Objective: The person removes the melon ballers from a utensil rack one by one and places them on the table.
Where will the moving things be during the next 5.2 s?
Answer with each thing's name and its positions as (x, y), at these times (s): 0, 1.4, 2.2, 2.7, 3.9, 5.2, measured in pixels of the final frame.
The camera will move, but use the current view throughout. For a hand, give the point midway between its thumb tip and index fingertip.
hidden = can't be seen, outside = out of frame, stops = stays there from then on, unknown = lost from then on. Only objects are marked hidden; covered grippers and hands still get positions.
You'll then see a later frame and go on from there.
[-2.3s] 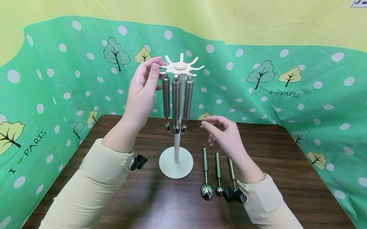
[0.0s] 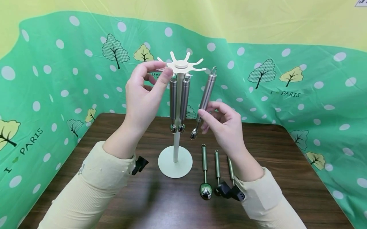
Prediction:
steel melon baller: (205, 102) (227, 123) (230, 140) (232, 148) (244, 165) (247, 169)
left hand: (174, 67) (163, 58) (165, 60) (166, 61) (168, 64) (168, 64)
right hand: (207, 111) (228, 130) (232, 145) (235, 151) (249, 164) (253, 169)

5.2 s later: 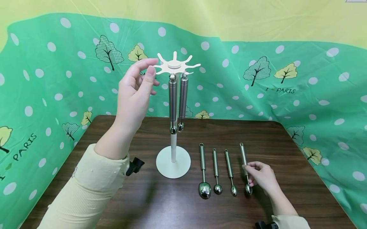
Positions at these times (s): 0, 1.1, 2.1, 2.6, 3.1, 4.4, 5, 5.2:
steel melon baller: (245, 167) (244, 171) (242, 171) (242, 177) (242, 177) (242, 177) hidden hidden
right hand: (251, 167) (250, 172) (251, 167) (245, 161) (239, 155) (222, 136) (215, 127) (212, 124)

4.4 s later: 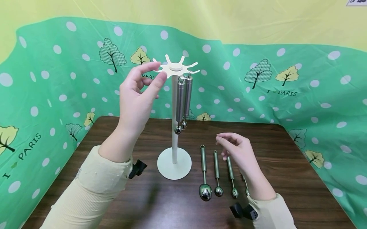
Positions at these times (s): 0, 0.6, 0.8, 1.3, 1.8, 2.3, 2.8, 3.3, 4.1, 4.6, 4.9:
steel melon baller: (188, 102) (188, 102) (188, 102) (188, 102) (188, 102) (187, 103) (190, 105) (197, 104) (214, 116) (220, 126) (225, 130)
left hand: (167, 69) (162, 62) (160, 61) (161, 57) (160, 60) (161, 62) (162, 63) (162, 64) (164, 64) stops
right hand: (223, 138) (216, 128) (213, 126) (204, 117) (195, 114) (189, 113) (193, 115) (199, 114) (216, 126) (221, 133) (226, 139)

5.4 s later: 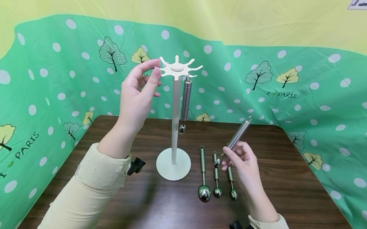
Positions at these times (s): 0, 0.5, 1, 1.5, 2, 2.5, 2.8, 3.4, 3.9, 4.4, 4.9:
steel melon baller: (233, 142) (236, 151) (244, 153) (250, 159) (255, 162) (256, 166) (256, 169) (255, 171) stops
right hand: (233, 149) (237, 157) (245, 160) (253, 163) (258, 165) (261, 170) (262, 172) stops

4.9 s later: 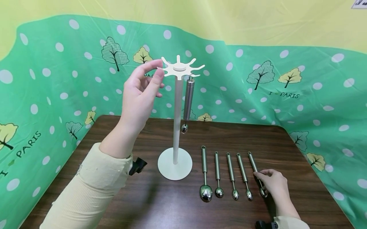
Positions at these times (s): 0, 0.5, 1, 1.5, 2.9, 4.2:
right hand: (265, 174) (259, 156) (251, 143) (239, 137) (207, 116) (193, 115)

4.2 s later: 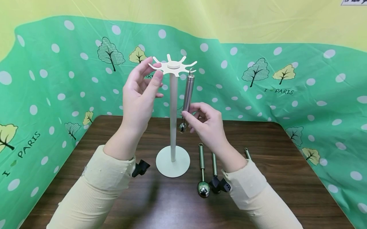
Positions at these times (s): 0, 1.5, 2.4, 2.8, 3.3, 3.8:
steel melon baller: (187, 102) (228, 114) (247, 125) (254, 131) (266, 142) (270, 156)
left hand: (161, 64) (163, 67) (163, 69) (161, 69) (159, 71) (159, 75)
right hand: (189, 112) (228, 125) (250, 134) (258, 140) (271, 149) (277, 159)

